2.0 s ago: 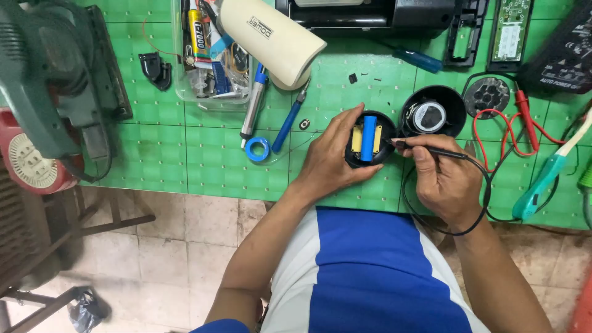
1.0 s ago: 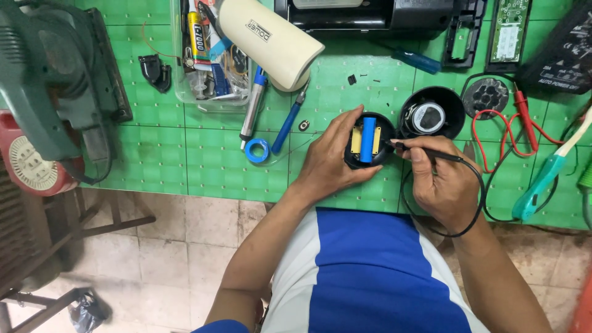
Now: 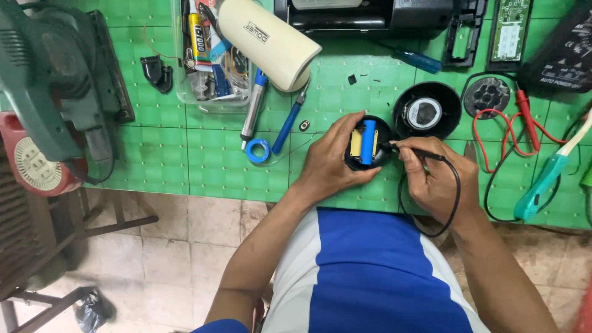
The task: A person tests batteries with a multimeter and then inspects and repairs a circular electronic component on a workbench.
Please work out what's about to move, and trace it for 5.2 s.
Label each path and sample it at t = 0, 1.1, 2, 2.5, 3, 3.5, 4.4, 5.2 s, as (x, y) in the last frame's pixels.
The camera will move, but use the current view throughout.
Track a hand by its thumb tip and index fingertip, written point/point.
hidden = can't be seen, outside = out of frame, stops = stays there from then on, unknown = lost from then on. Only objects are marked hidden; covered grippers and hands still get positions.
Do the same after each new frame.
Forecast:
round black casing with blue battery: (368, 142) (370, 145) (370, 137) (372, 156) (372, 155) (380, 153) (409, 149) (391, 142)
black multimeter probe: (422, 153) (508, 175) (530, 145) (488, 122) stops
left hand: (379, 169)/(364, 112) (382, 174)/(362, 112) (383, 151)/(368, 113) (389, 184)/(358, 125) (391, 179)/(346, 127) (394, 189)/(341, 123) (366, 90)/(374, 93) (382, 194)/(357, 110)
right hand: (403, 145)/(396, 143) (478, 139)/(478, 137) (508, 139)/(498, 129) (526, 178)/(500, 118) (375, 120)/(378, 109) (397, 125)/(380, 121) (420, 123)/(398, 112) (408, 118)/(393, 106)

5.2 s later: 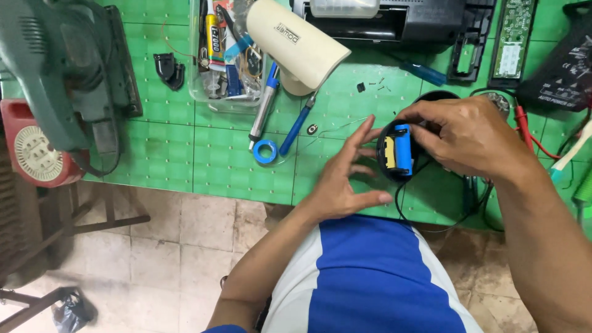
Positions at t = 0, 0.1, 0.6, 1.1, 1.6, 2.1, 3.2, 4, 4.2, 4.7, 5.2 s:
round black casing with blue battery: (398, 150) (394, 149) (382, 150) (382, 150) (392, 145) (400, 141) (399, 143) (401, 143) (402, 145) (405, 147) (406, 148)
small black memory card: (361, 88) (361, 88) (361, 88) (360, 87) (402, 84) (432, 145) (431, 145) (421, 142) hidden hidden hidden
left hand: (390, 199)/(368, 117) (393, 202)/(373, 117) (393, 183)/(371, 120) (396, 184)/(374, 119) (405, 179)/(387, 112) (413, 173)/(401, 108) (413, 173)/(400, 110) (419, 170)/(404, 109) (417, 168)/(404, 110) (417, 165)/(406, 113) (418, 166)/(409, 116)
right hand: (415, 127)/(401, 115) (414, 126)/(396, 114) (395, 119)/(385, 113) (363, 89)/(365, 85) (404, 89)/(408, 81) (431, 154)/(440, 133) (434, 150)/(428, 137) (417, 151)/(430, 132) (414, 150)/(427, 139) (420, 151)/(431, 152) (420, 153)/(432, 155)

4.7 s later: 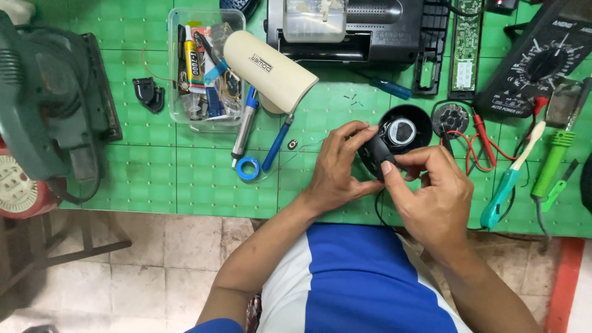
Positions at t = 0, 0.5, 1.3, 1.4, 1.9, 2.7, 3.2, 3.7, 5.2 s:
right hand: (390, 161)/(400, 161) (390, 162)/(401, 163) (395, 166)/(397, 165) (395, 166)/(398, 165) (396, 164)/(397, 166) (400, 164)/(399, 164) (395, 164)/(395, 165) (394, 166)/(395, 164) (382, 164)/(388, 156)

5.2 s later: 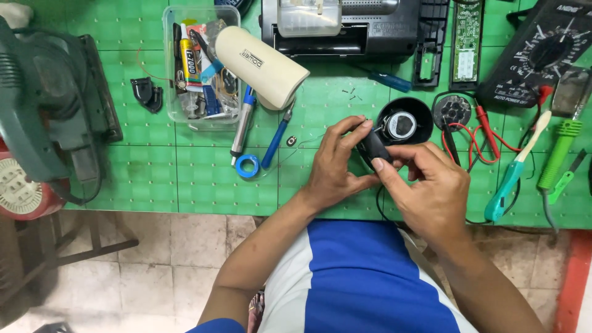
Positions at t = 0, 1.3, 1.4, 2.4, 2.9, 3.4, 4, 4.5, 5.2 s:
right hand: (380, 159)/(387, 151) (388, 158)/(389, 150) (387, 158)/(390, 150) (388, 157)/(392, 155) (394, 153)/(394, 153) (396, 151)/(398, 151) (395, 153)/(396, 152) (394, 157)/(387, 142) (399, 157)/(403, 142)

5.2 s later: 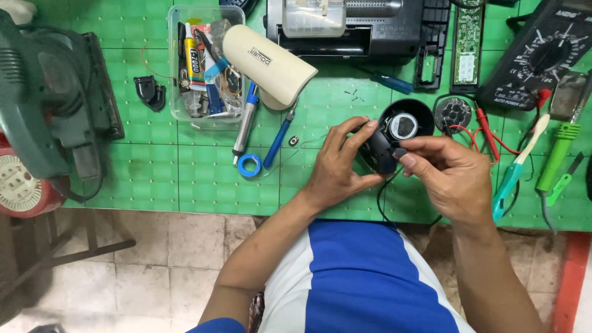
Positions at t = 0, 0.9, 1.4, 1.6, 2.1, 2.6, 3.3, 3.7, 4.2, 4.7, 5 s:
small black memory card: (399, 153) (397, 155) (391, 153) (391, 152) (391, 154) hidden hidden (405, 149) (418, 145) (438, 136) (429, 142)
right hand: (402, 156)/(406, 142) (398, 158)/(403, 145) (395, 157)/(397, 144) (395, 155)/(397, 143) (392, 156)/(399, 148) (388, 156)/(399, 151) (389, 157)/(399, 149) (406, 152)/(415, 142) (422, 147)/(418, 135) (444, 141)/(429, 125) (436, 144)/(425, 130)

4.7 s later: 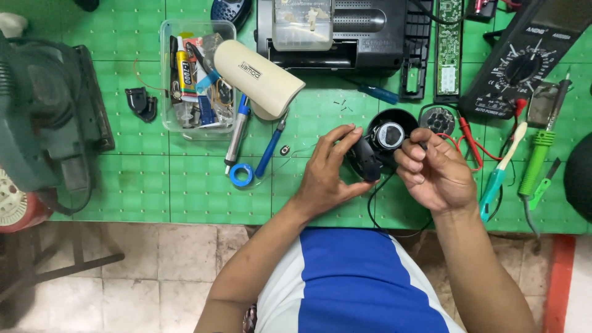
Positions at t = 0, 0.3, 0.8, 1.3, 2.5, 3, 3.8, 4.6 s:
small black memory card: (423, 145) (414, 151) (382, 163) (380, 165) (379, 164) (380, 162) (379, 163) hidden
left hand: (377, 178)/(360, 128) (375, 176)/(360, 129) (371, 179)/(359, 133) (370, 180)/(363, 136) (371, 175)/(365, 138) (370, 175)/(366, 139) (369, 176)/(364, 139) (372, 179)/(357, 134)
right hand: (428, 149)/(413, 134) (421, 152)/(410, 139) (386, 163)/(385, 149) (386, 166)/(380, 150) (383, 166)/(386, 165) (382, 166)/(385, 163) (383, 165)/(383, 170) (389, 164)/(379, 160)

